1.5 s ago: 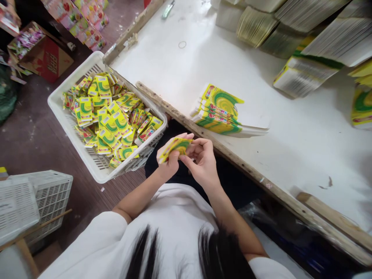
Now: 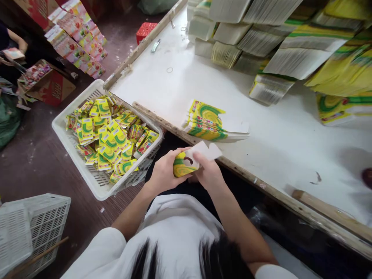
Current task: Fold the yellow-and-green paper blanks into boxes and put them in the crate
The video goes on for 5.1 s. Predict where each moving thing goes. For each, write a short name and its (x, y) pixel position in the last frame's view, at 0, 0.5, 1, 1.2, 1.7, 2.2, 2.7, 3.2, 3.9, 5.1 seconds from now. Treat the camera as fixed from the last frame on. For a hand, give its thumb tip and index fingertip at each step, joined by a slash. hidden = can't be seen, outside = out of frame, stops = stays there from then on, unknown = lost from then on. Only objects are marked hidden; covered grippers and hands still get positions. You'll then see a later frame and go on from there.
yellow-and-green paper box blank: (189, 160) (190, 154) (186, 157) (176, 157) (178, 155) (124, 131) (121, 133) stops
yellow-and-green paper box blank: hidden hidden hidden hidden (210, 112) (212, 114) (179, 145) (176, 148) (188, 160) (183, 162)
left hand: (189, 175)/(182, 150) (190, 170)/(185, 145) (184, 168)/(181, 152) (185, 169)/(184, 154) (180, 165)/(175, 143) (148, 144)/(125, 128) (183, 153)/(181, 137) (171, 151)/(171, 145) (186, 174)/(183, 152) (187, 172)/(186, 154)
right hand: (193, 152)/(183, 147) (204, 151)/(178, 145) (184, 154)/(175, 144) (179, 164)/(174, 147) (184, 162)/(177, 158) (215, 127)/(220, 113) (189, 151)/(198, 143) (181, 160)/(182, 154) (195, 156)/(198, 149) (183, 168)/(181, 148)

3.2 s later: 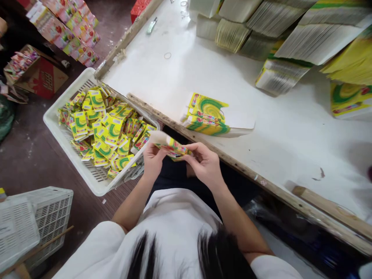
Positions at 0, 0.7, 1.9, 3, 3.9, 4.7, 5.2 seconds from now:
yellow-and-green paper box blank: (172, 146) (185, 158) (180, 159) (109, 129) (111, 133) stops
yellow-and-green paper box blank: hidden hidden (209, 108) (212, 109) (166, 146) (185, 154) (192, 153)
left hand: (166, 148)/(168, 141) (183, 171)/(180, 149) (184, 169)/(183, 150) (140, 145)/(116, 128) (160, 150)/(170, 139) (188, 172)/(176, 146) (185, 168)/(183, 141)
right hand: (177, 157)/(179, 151) (192, 154)/(195, 146) (180, 166)/(178, 144) (215, 123)/(221, 107) (170, 163)/(174, 151) (194, 152)/(192, 139) (190, 157)/(174, 147)

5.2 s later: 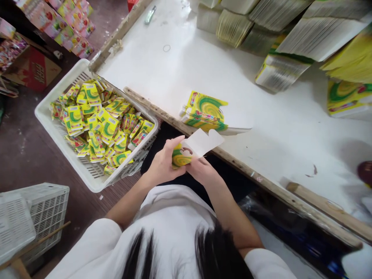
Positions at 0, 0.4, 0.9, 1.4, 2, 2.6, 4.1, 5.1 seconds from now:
yellow-and-green paper box blank: (192, 150) (190, 154) (185, 158) (176, 153) (166, 144) (125, 126) stops
yellow-and-green paper box blank: hidden hidden hidden hidden (211, 106) (204, 118) (183, 157) (176, 152)
left hand: (184, 164)/(183, 137) (180, 168)/(185, 148) (185, 170)/(186, 151) (179, 160)/(175, 145) (165, 151)/(157, 135) (183, 156)/(176, 135) (189, 171)/(180, 143) (177, 161)/(173, 144)
right hand: (190, 153)/(173, 143) (182, 153)/(169, 139) (178, 167)/(182, 134) (177, 161)/(176, 139) (184, 154)/(184, 134) (204, 129)/(216, 118) (190, 146)/(176, 146) (178, 159)/(176, 140)

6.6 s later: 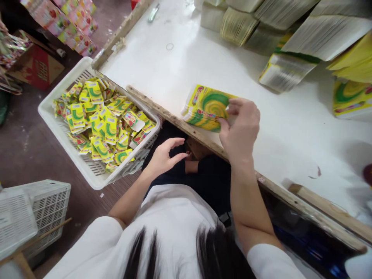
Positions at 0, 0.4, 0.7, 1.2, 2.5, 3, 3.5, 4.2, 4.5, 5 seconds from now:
yellow-and-green paper box blank: (213, 103) (159, 147) (167, 146) (177, 152) (185, 152) (175, 153) (155, 138) hidden hidden hidden
yellow-and-green paper box blank: hidden hidden hidden hidden hidden (211, 101) (211, 101) (164, 143) (158, 140) (181, 143)
left hand: (186, 154)/(185, 140) (160, 142)/(172, 136) unknown
right hand: (222, 117)/(226, 104) (170, 167)/(175, 154) (170, 162)/(175, 151) (190, 155)/(183, 161) (178, 157)/(176, 143) (179, 162)/(168, 154) (183, 151)/(180, 135) (172, 158)/(180, 144) (163, 163)/(166, 148) (189, 151)/(177, 152)

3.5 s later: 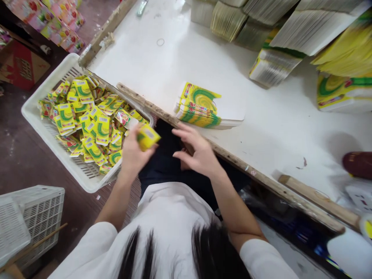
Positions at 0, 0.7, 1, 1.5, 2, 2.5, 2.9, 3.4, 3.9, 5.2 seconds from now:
yellow-and-green paper box blank: (203, 97) (157, 142) (150, 140) (174, 141) (174, 148) (177, 144) (176, 148) (171, 148) (172, 147) hidden
left hand: (154, 146)/(140, 125) (158, 143)/(168, 131) (136, 136)/(156, 133) (149, 160)/(147, 122) (182, 161)/(170, 134) (176, 154)/(172, 144) (176, 159)/(175, 141) (167, 153)/(168, 138) (168, 156)/(170, 138) (140, 137)/(130, 125)
right hand: (176, 150)/(173, 133) (166, 157)/(174, 143) (157, 163)/(160, 147) (182, 149)/(171, 150) (183, 142)/(173, 138) (174, 145)/(167, 135) (170, 158)/(172, 131) (183, 150)/(186, 130) (181, 153)/(172, 147) (207, 113)/(207, 104)

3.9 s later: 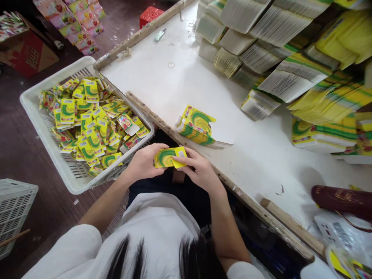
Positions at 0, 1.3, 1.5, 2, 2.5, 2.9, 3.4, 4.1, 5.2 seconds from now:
yellow-and-green paper box blank: (199, 120) (202, 121) (201, 122) (202, 124) (199, 127) (167, 143) (151, 148) (179, 137) (183, 149)
left hand: (164, 166)/(169, 149) (140, 143)/(133, 130) (163, 155)/(163, 145) (171, 164)/(172, 154) (184, 157)/(182, 140) (157, 140)/(178, 138) (138, 144)/(161, 140) (158, 136)/(163, 132) (176, 160)/(180, 142)
right hand: (178, 165)/(170, 157) (205, 132)/(206, 124) (205, 133)/(207, 125) (205, 133)/(209, 127) (200, 137)/(213, 132) (174, 151)/(179, 149) (160, 169)/(167, 147) (193, 148)/(186, 143) (190, 147)/(180, 138)

